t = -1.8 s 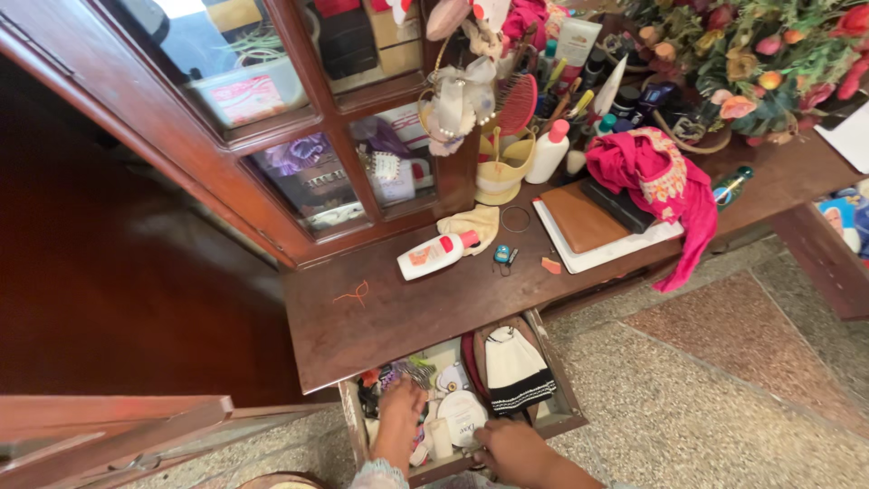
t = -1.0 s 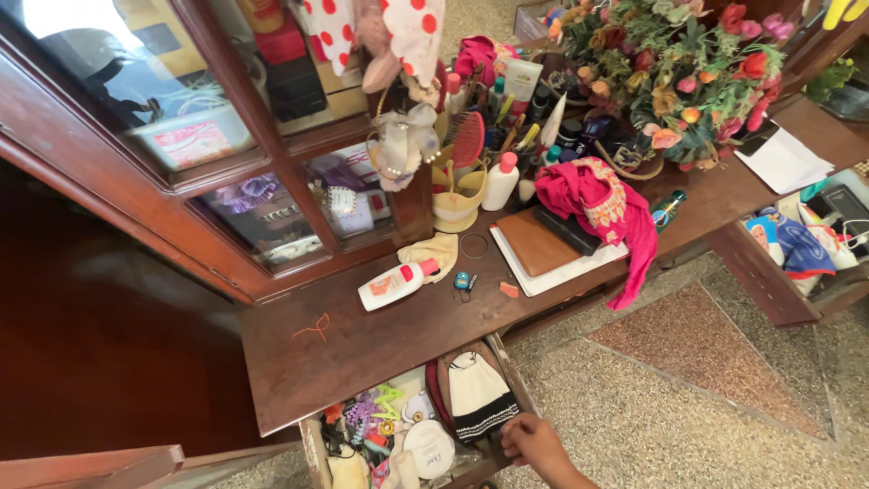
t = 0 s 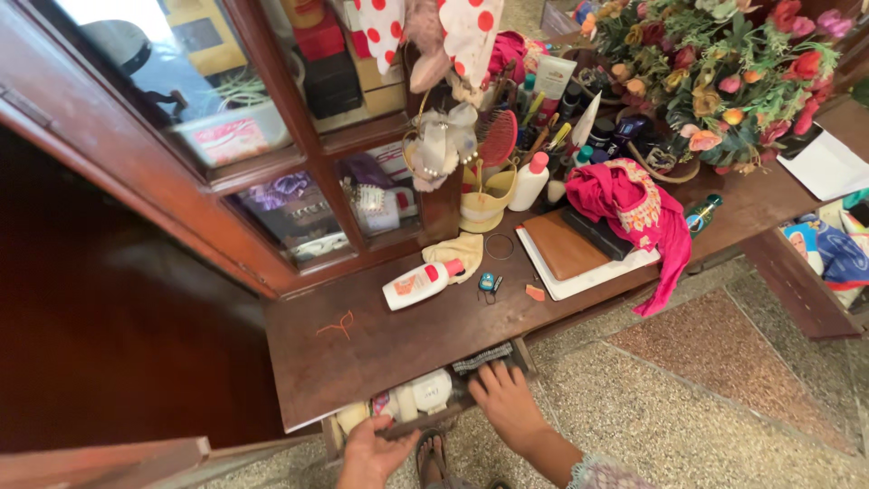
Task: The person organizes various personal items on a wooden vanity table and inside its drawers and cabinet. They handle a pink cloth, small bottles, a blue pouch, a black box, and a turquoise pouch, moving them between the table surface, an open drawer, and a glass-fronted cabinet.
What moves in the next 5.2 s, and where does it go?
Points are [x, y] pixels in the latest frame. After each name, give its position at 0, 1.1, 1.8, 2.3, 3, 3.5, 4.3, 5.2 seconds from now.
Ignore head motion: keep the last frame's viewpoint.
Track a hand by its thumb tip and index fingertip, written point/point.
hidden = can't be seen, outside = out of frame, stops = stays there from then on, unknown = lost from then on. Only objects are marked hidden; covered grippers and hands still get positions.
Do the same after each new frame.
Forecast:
wooden drawer of hair accessories and cream jar: [428, 394] hidden [440, 418] [436, 418] [438, 416] hidden hidden hidden
small blue tally counter: [487, 281] [488, 300] [423, 409] hidden hidden hidden hidden hidden
flat white lotion bottle with pink cap: [420, 284] [420, 284] [420, 284] [420, 284] [420, 284] [420, 284] [450, 289] [408, 295]
small black clip with cord: [494, 289] [494, 289] [494, 289] [494, 289] [494, 289] [494, 289] [494, 289] [510, 325]
small orange piece: [535, 292] [535, 292] [535, 292] [535, 292] [535, 292] [535, 292] [535, 292] [476, 312]
left hand: [386, 420]/[392, 419] [430, 397]/[431, 393] [446, 445]/[443, 443] [401, 453]/[410, 453] [352, 412]/[385, 412] [358, 378]/[393, 390] [426, 306]/[428, 290] [466, 336]/[472, 325]
right hand: [493, 404]/[477, 380] [482, 308]/[485, 284] [420, 417]/[419, 404] [423, 399]/[421, 392] [459, 457]/[428, 378] [447, 374]/[428, 351] [514, 337]/[516, 329] [514, 332]/[515, 315]

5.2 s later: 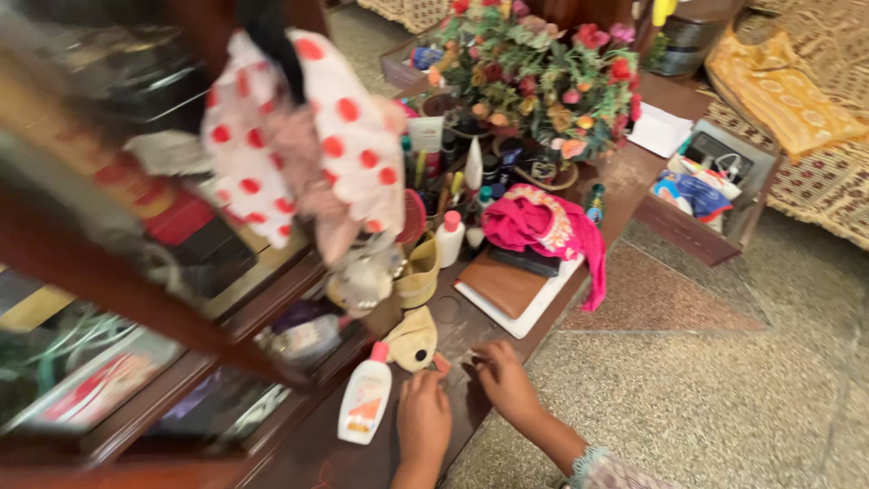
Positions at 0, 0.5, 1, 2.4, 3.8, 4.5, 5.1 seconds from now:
small black clip with cord: [475, 360] hidden hidden [673, 172] hidden hidden hidden
pink embroidered cloth: [546, 231] [546, 231] [546, 231] [546, 231] [545, 279] [328, 403] [357, 410]
black case: [524, 262] [524, 262] [524, 262] hidden hidden [523, 234] [515, 247]
left hand: [440, 391]/[442, 378] [622, 346]/[627, 326] [764, 306]/[760, 299] [680, 169]/[672, 165] [574, 293]/[526, 292] [405, 384]/[349, 419] [511, 261]/[487, 269]
right hand: [482, 365]/[475, 348] [605, 350]/[594, 343] [758, 318]/[748, 307] [690, 161]/[680, 165] [610, 249]/[589, 237] [546, 257]/[530, 223] [537, 232]/[526, 237]

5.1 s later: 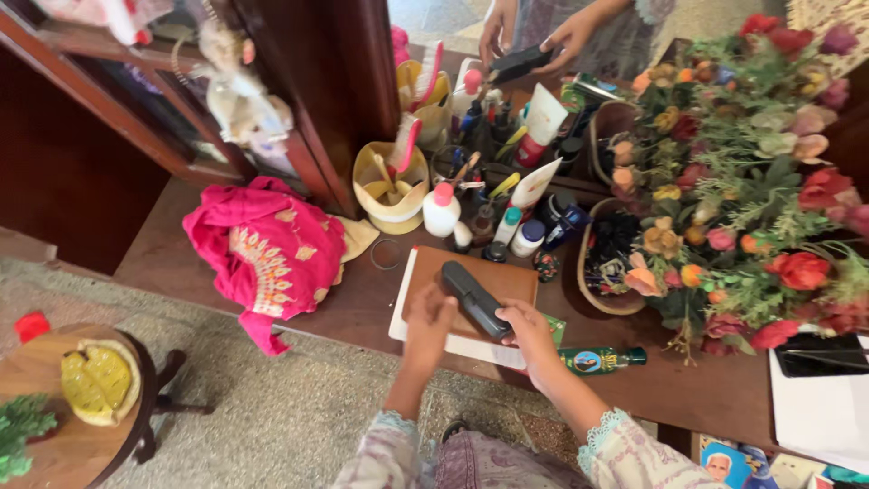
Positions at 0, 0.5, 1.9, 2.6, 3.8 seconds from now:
black case: [477, 300] [601, 279] hidden hidden hidden
green hair oil bottle: [597, 360] [597, 360] [598, 236] [572, 241] [566, 238]
left hand: [451, 301]/[435, 284] [606, 310]/[583, 264] [556, 300]/[550, 268] [559, 303]/[555, 292] [572, 302]/[562, 303]
right hand: [503, 313]/[499, 307] [627, 302]/[604, 303] [605, 240]/[632, 217] [583, 248]/[595, 222] [690, 363]/[691, 352]

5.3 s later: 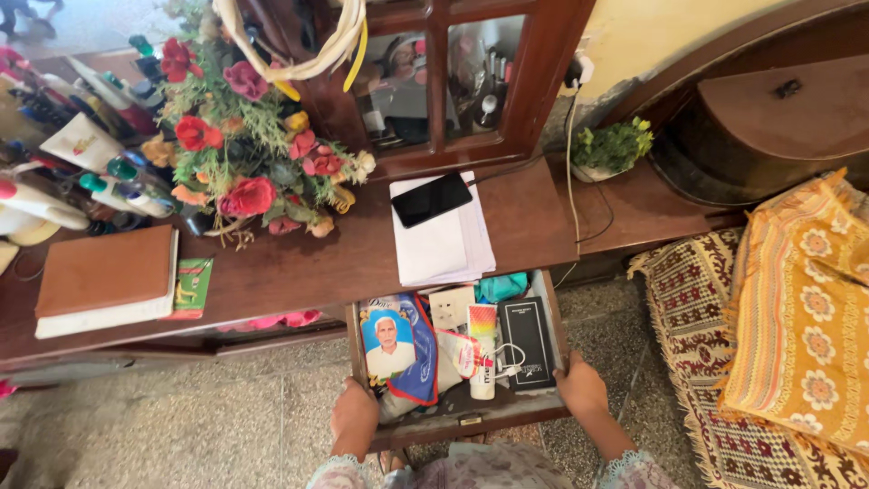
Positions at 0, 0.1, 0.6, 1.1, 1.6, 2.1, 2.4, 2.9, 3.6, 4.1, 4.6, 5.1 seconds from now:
blue pouch with red trim: [418, 353] [418, 353] [418, 353] [411, 363] [440, 372] [428, 370] [424, 358] [458, 292] [481, 337] [490, 352] [449, 377] [479, 374]
portrait photo of a man: [387, 341] [387, 341] [387, 341] [392, 351] [359, 336] [332, 407] stops
left hand: [370, 391]/[351, 386] [369, 392]/[350, 387] [368, 395]/[350, 390] [382, 347]/[383, 317] [398, 344]/[385, 338] [406, 341]/[403, 332] [411, 344]/[408, 317] [403, 287]/[393, 276] [428, 318]/[459, 313] [454, 343]/[474, 320] [409, 326]/[425, 322] [482, 352]/[471, 341]
right hand: [557, 372]/[571, 363] [556, 371]/[570, 361] [557, 373]/[570, 361] [426, 397]/[414, 367] [451, 359]/[447, 353] [435, 349]/[424, 346] [439, 340]/[428, 327] [472, 266]/[477, 277] [492, 315]/[488, 302] [502, 327]/[503, 321] [505, 355]/[487, 336] [484, 350]/[477, 336]

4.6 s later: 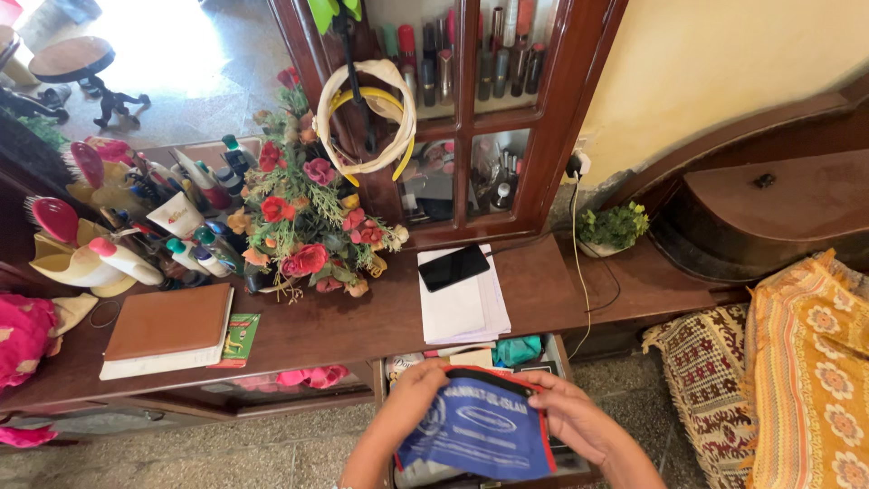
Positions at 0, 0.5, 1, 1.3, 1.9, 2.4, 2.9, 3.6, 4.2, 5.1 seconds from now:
blue pouch with red trim: [478, 425] [506, 423] [539, 435] [552, 396] [551, 386] [497, 384] [492, 372] [491, 354] [517, 378] [523, 378]
left hand: [443, 373]/[456, 370] [509, 397]/[498, 389] [513, 406]/[510, 406] [496, 400]/[490, 399] [484, 391]/[466, 370] [494, 378]/[494, 369] [478, 367]/[481, 357] [443, 348]/[442, 338] [496, 374]/[501, 373] [492, 378]/[492, 362]
right hand: [530, 400]/[512, 384] [510, 398]/[502, 386] [531, 398]/[524, 395] [569, 362]/[559, 360] [577, 354]/[564, 352] [514, 391]/[506, 366] [498, 417]/[495, 397] [494, 416]/[487, 382] [513, 383]/[514, 367] [568, 349]/[566, 349]

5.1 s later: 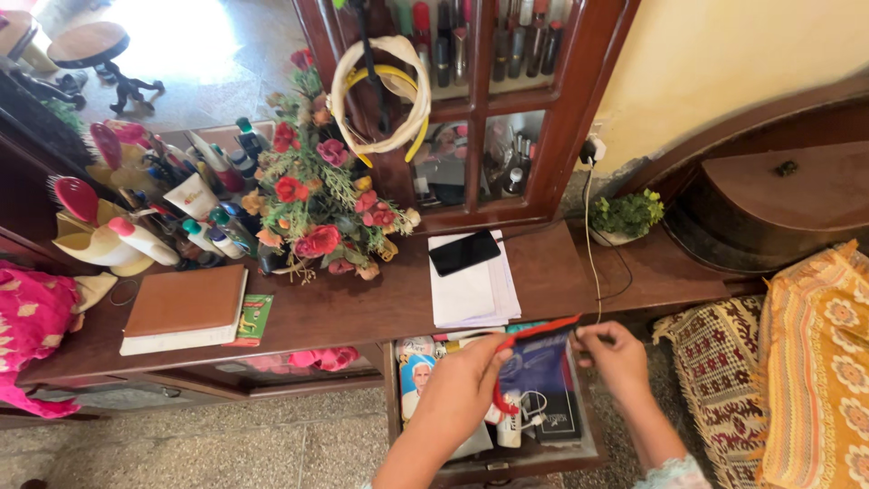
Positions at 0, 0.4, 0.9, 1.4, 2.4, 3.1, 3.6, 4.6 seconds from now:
blue pouch with red trim: [535, 360] [453, 351] [362, 315] stops
portrait photo of a man: [417, 384] [417, 384] [417, 384] [415, 382] [342, 309] [348, 305] stops
black smartphone: [464, 253] [464, 253] [464, 253] [464, 253] [464, 253] [459, 251] [529, 247] [552, 237]
stack of white papers: [472, 288] [472, 288] [472, 288] [472, 288] [472, 288] [472, 288] [479, 279] [500, 278]
left hand: [508, 355]/[507, 340] [378, 317]/[378, 314] [309, 305]/[276, 299] [399, 366]/[403, 350] [359, 342]/[345, 345] [405, 370]/[403, 366] [466, 321]/[431, 309] [497, 336]/[496, 331]
right hand: [581, 333]/[580, 333] [518, 325]/[519, 322] [470, 322]/[468, 317] [446, 381]/[445, 369] [506, 341]/[504, 336] [483, 264]/[467, 235] [549, 268]/[536, 235] [501, 326]/[501, 319]

